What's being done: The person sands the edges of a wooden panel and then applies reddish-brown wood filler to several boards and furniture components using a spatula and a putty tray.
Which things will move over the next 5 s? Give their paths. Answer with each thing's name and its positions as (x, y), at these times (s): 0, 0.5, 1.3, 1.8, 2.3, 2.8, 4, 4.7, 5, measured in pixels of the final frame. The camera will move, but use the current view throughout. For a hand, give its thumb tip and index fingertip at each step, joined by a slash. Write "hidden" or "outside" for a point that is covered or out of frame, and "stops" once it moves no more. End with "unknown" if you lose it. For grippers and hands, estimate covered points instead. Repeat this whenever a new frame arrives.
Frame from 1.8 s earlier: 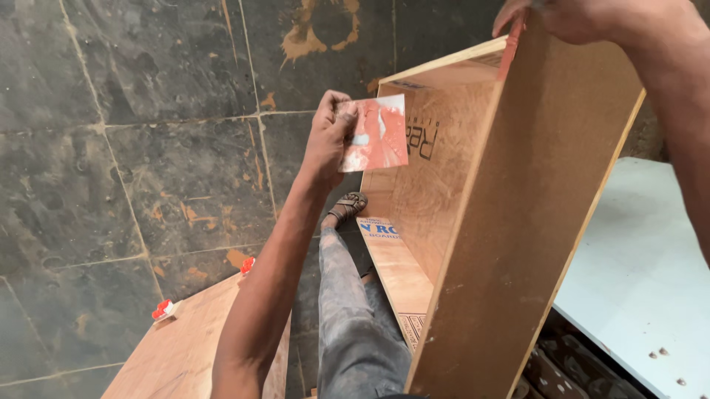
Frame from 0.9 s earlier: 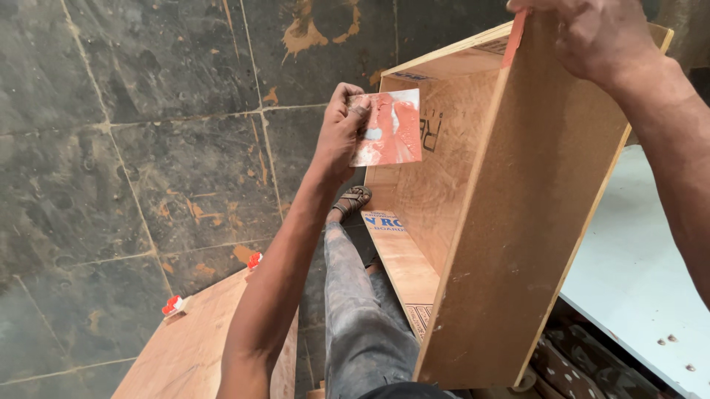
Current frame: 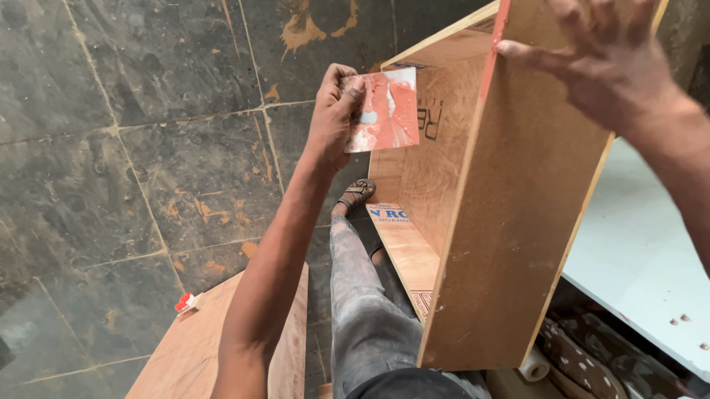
flat putty scraper smeared with reddish filler: (383, 110) (389, 109) (398, 116) (387, 144) (383, 158) (388, 159) (400, 157) (371, 181) (383, 192)
left hand: (361, 79)/(358, 81) (365, 78)/(362, 79) (372, 83)/(370, 84) (362, 111)/(361, 114) (360, 125)/(358, 127) (365, 128)/(362, 128) (373, 126)/(373, 125) (348, 152)/(346, 153) (362, 160)/(361, 161)
right hand: (587, 46)/(527, 49) (580, 39)/(518, 19) (551, 33)/(547, 25) (514, 142)/(473, 136) (532, 146)/(469, 134) unknown

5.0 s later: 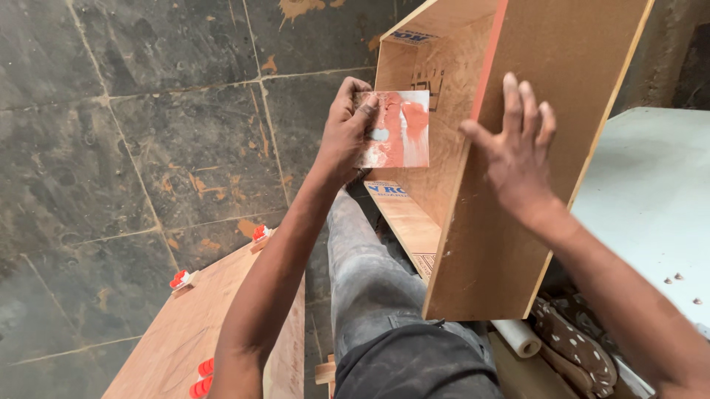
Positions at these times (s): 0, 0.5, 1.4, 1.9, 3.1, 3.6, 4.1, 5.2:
flat putty scraper smeared with reddish filler: (394, 129) (402, 152) (391, 143) (380, 163) (399, 204) (413, 222) (419, 224) (407, 231)
left hand: (374, 94)/(373, 96) (384, 115)/(382, 116) (362, 121)/(362, 124) (366, 133)/(365, 135) (394, 176)/(392, 176) (406, 196)/(405, 194) (409, 196)/(408, 195) (397, 206)/(396, 206)
right hand: (504, 139)/(468, 128) (481, 194)/(448, 163) (490, 173)/(445, 154) (508, 161)/(460, 167) (470, 254)/(422, 247) (498, 248)/(451, 245) (518, 124)/(502, 101) (456, 319)/(427, 316)

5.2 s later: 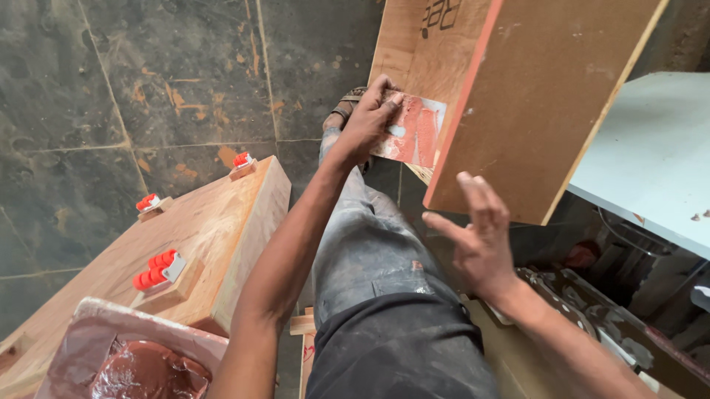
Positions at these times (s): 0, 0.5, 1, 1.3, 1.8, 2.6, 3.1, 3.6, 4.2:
flat putty scraper smeared with reddish filler: (410, 130) (397, 129) (388, 131) (450, 219) (534, 243) (415, 313) (183, 330) (85, 326) (98, 266)
left hand: (402, 96)/(400, 97) (385, 96)/(384, 97) (371, 90)/(370, 94) (454, 165)/(451, 160) (530, 205)/(518, 200) (442, 309)/(451, 303) (224, 318)/(235, 319) (147, 200)/(153, 205) (142, 219)/(140, 220)
right hand: (458, 224)/(425, 216) (492, 187)/(438, 196) (444, 238)/(414, 232) (448, 223)/(523, 217) (483, 268)/(536, 251) (379, 303)/(392, 348) (200, 229)/(176, 300) (68, 329)/(94, 334) (83, 276)/(110, 272)

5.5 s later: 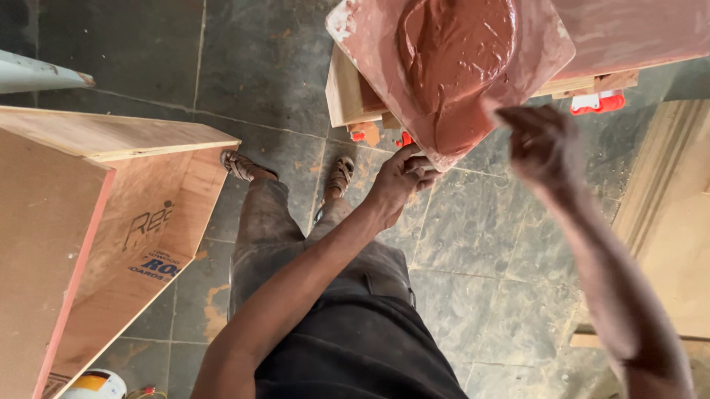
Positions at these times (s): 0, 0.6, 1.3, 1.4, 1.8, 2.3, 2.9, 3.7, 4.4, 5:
flat putty scraper smeared with reddish filler: (501, 115) (545, 108) (164, 18) (66, 55) (69, 95) outside outside (38, 74) outside (109, 108)
left hand: (422, 169)/(430, 150) (419, 184)/(429, 147) (112, 180)/(98, 159) (56, 210)/(29, 192) (50, 217)/outside (48, 197)/(4, 201) (31, 207)/(3, 220) (24, 199)/outside (25, 201)/outside (6, 207)/outside
right hand: (518, 111)/(492, 109) (538, 121)/(554, 95) (191, 27)/(175, 4) (92, 59)/(58, 55) (90, 77)/(73, 90) outside/(1, 128) outside (26, 56)/(40, 91) outside (111, 110)/(113, 122)

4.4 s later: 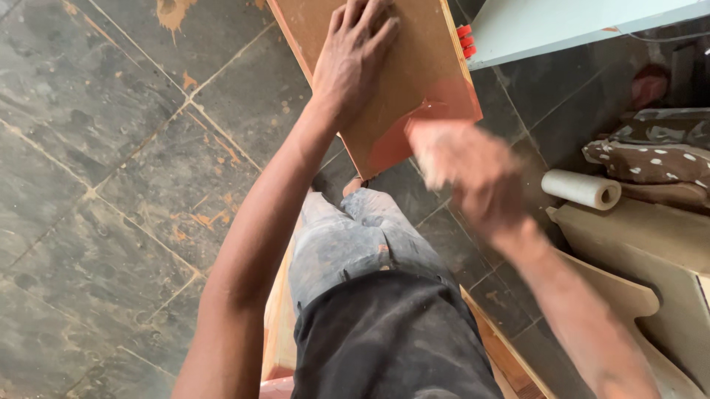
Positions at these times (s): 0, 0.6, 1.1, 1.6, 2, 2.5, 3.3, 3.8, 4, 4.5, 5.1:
flat putty scraper smeared with reddish filler: (437, 149) (383, 197) (462, 99) (434, 69) (486, 170) (451, 175) (429, 115) (314, 217) (357, 195) (280, 133) (371, 157)
left hand: (382, 51)/(393, 22) (386, 43)/(391, 26) (386, 46)/(389, 28) (375, 50)/(381, 28) (372, 56)/(382, 31) (361, 59)/(384, 44) (356, 39)/(379, 35) (351, 56)/(376, 60) outside outside outside
right hand: (445, 163)/(434, 156) (380, 200)/(376, 185) (475, 119)/(459, 102) (444, 77)/(420, 69) (493, 176)/(476, 160) (453, 171)/(457, 154) (433, 135)/(427, 112) (324, 234)/(337, 207) (350, 204)/(368, 189) (265, 158)/(291, 138) (360, 168)/(383, 146)

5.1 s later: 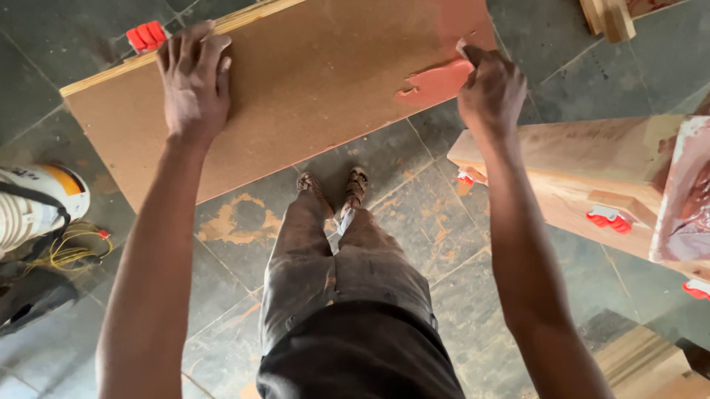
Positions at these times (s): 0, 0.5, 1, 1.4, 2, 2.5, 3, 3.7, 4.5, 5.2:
flat putty scraper smeared with reddish filler: (468, 55) (451, 92) (404, 140) (501, 28) (356, 152) (285, 189) (309, 149) (217, 201) (343, 121) (204, 203)
left hand: (220, 64)/(221, 46) (242, 55)/(239, 39) (242, 60)/(239, 40) (242, 59)/(238, 41) (226, 59)/(221, 32) (170, 61)/(164, 60) (177, 62)/(166, 64) (177, 60)/(165, 63) (191, 70)/(186, 49) (215, 85)/(207, 61)
right hand: (477, 68)/(460, 41) (457, 106)/(441, 79) (418, 153)/(409, 147) (516, 41)/(502, 21) (373, 168)/(347, 150) (316, 201)/(300, 186) (323, 167)/(310, 146) (231, 215)/(215, 198) (350, 131)/(337, 108) (223, 233)/(204, 197)

